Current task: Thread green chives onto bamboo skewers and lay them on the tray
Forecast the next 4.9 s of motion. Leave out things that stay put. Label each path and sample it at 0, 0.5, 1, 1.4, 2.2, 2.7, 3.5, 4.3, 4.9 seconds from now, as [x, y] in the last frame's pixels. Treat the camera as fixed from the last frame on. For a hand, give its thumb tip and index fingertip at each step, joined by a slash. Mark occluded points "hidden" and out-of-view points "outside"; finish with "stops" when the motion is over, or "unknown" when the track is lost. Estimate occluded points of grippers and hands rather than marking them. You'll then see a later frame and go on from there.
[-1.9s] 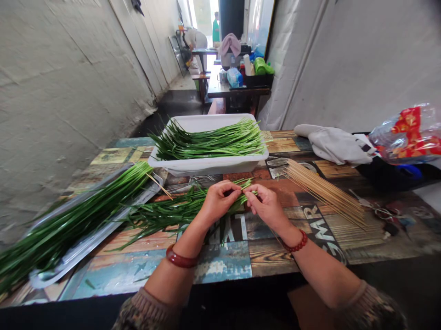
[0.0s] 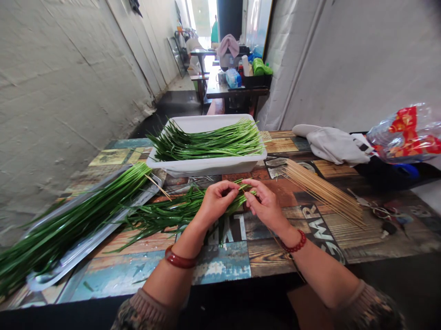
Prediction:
bamboo skewer: [277, 238] [276, 238] [273, 239] [273, 235] [267, 247] [270, 244] [269, 242] [270, 248] [273, 254]
left hand: [240, 191]/[241, 192] [240, 191]/[241, 193] [243, 194]/[245, 196] [242, 191]/[237, 200] [242, 190]/[243, 200] [237, 199]/[241, 197] [235, 187]/[239, 185] [239, 192]/[241, 196] [228, 186]/[231, 185]
right hand: [246, 194]/[242, 183] [246, 193]/[243, 186] [246, 192]/[245, 192] [250, 190]/[246, 199] [242, 199]/[244, 209] [244, 201]/[248, 207] [245, 193]/[241, 193] [248, 189]/[248, 190] [261, 180]/[257, 175]

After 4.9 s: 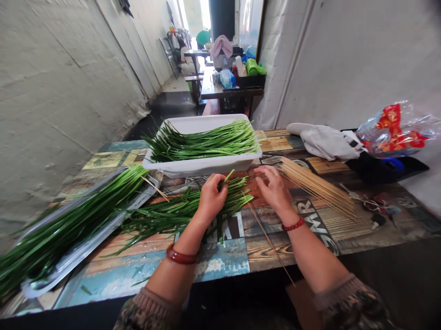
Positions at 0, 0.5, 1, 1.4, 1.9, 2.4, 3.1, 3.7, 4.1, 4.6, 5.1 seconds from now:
bamboo skewer: [271, 244] [271, 244] [271, 244] [271, 244] [271, 244] [269, 254] [246, 244] [266, 221] [259, 219] [262, 223] [260, 224]
left hand: [225, 185]/[228, 184] [228, 187]/[230, 187] [229, 187]/[231, 188] [228, 188]/[231, 187] [232, 186]/[234, 188] [232, 187]/[234, 189] [229, 185]/[234, 187] [233, 184]/[237, 184] [232, 184]/[236, 184] [232, 185]/[237, 185] [233, 187]/[236, 189]
right hand: [257, 178]/[254, 173] [255, 176]/[252, 177] [273, 172]/[268, 168] [262, 181]/[254, 174] [254, 198]/[258, 205] [250, 210]/[247, 208] [235, 186]/[235, 189] [241, 189]/[236, 186] stops

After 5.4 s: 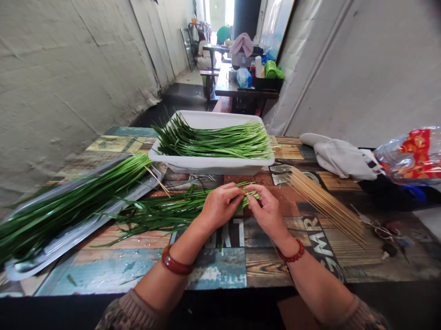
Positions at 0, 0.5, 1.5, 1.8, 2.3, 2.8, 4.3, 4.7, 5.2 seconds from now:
left hand: [242, 196]/[245, 198] [242, 198]/[244, 203] [230, 188]/[235, 187] [236, 189]/[242, 186] [237, 191]/[242, 190] [238, 190]/[242, 190] [239, 192]/[243, 194] [240, 193]/[243, 196] [240, 195]/[243, 199]

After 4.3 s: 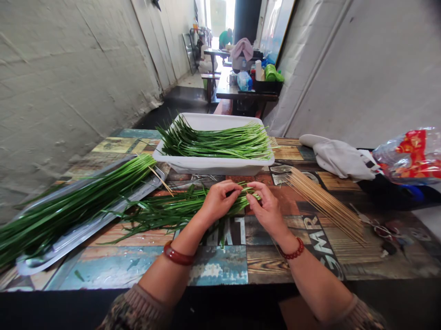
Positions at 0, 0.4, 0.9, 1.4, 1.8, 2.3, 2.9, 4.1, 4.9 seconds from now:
right hand: [249, 196]/[248, 187] [248, 196]/[249, 190] [251, 193]/[248, 190] [250, 194]/[248, 199] [251, 192]/[248, 198] [251, 193]/[247, 197] [247, 197]/[243, 194] [247, 198]/[248, 185] [247, 198]/[245, 183]

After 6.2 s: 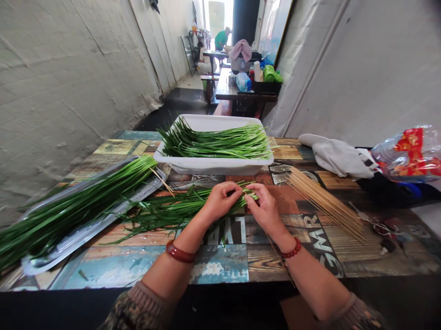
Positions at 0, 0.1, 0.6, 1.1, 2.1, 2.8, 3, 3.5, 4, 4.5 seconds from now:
left hand: [243, 191]/[243, 197] [244, 194]/[244, 199] [244, 196]/[244, 200] [245, 198]/[244, 203] [233, 187]/[236, 189] [241, 189]/[244, 190] stops

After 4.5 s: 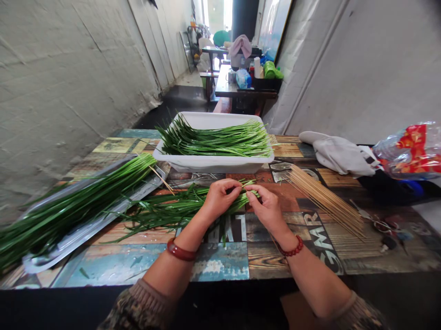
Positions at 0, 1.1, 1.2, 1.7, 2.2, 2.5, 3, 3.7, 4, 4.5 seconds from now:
bamboo skewer: [275, 241] [275, 241] [275, 241] [274, 241] [274, 242] [274, 241] [273, 245] [276, 255] [273, 246] [275, 243]
left hand: [240, 187]/[243, 190] [241, 189]/[243, 193] [241, 190]/[244, 193] [241, 188]/[244, 190] [245, 194]/[247, 196] [245, 195]/[245, 199] [236, 185]/[238, 185] [234, 187]/[236, 188] [234, 184]/[237, 184] [240, 187]/[240, 192]
right hand: [248, 193]/[243, 190] [248, 193]/[246, 189] [248, 193]/[248, 185] [248, 194]/[249, 186] [250, 192]/[251, 190] [255, 188]/[249, 188] [247, 194]/[247, 197] [249, 191]/[244, 194] [245, 195]/[243, 193] [248, 192]/[244, 189]

